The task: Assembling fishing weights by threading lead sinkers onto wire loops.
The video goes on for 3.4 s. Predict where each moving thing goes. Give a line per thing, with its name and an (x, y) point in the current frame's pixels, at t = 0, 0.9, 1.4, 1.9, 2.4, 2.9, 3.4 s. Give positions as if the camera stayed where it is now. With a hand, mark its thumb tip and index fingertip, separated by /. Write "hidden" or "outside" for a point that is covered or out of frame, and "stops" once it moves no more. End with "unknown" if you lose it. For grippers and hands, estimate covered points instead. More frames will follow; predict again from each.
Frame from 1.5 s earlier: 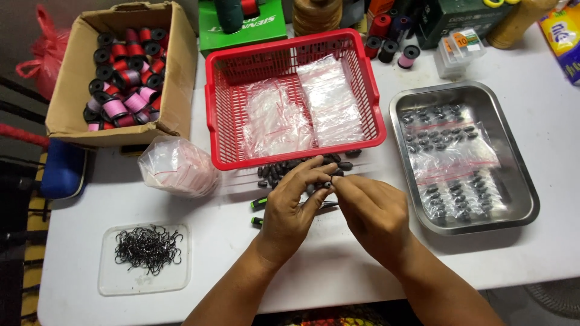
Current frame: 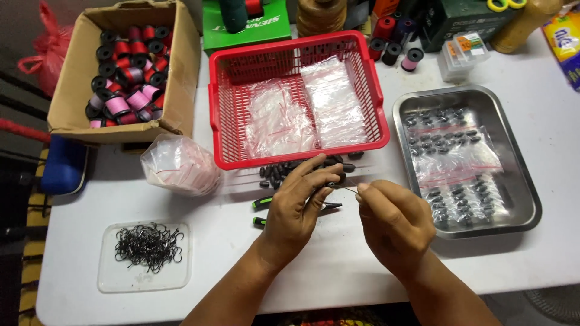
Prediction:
right hand: (358, 196)/(354, 187) (339, 185)/(332, 184) (352, 196)/(352, 188) (355, 195)/(351, 187) (355, 189)/(346, 187) (357, 187)/(348, 184) (338, 186)/(332, 182)

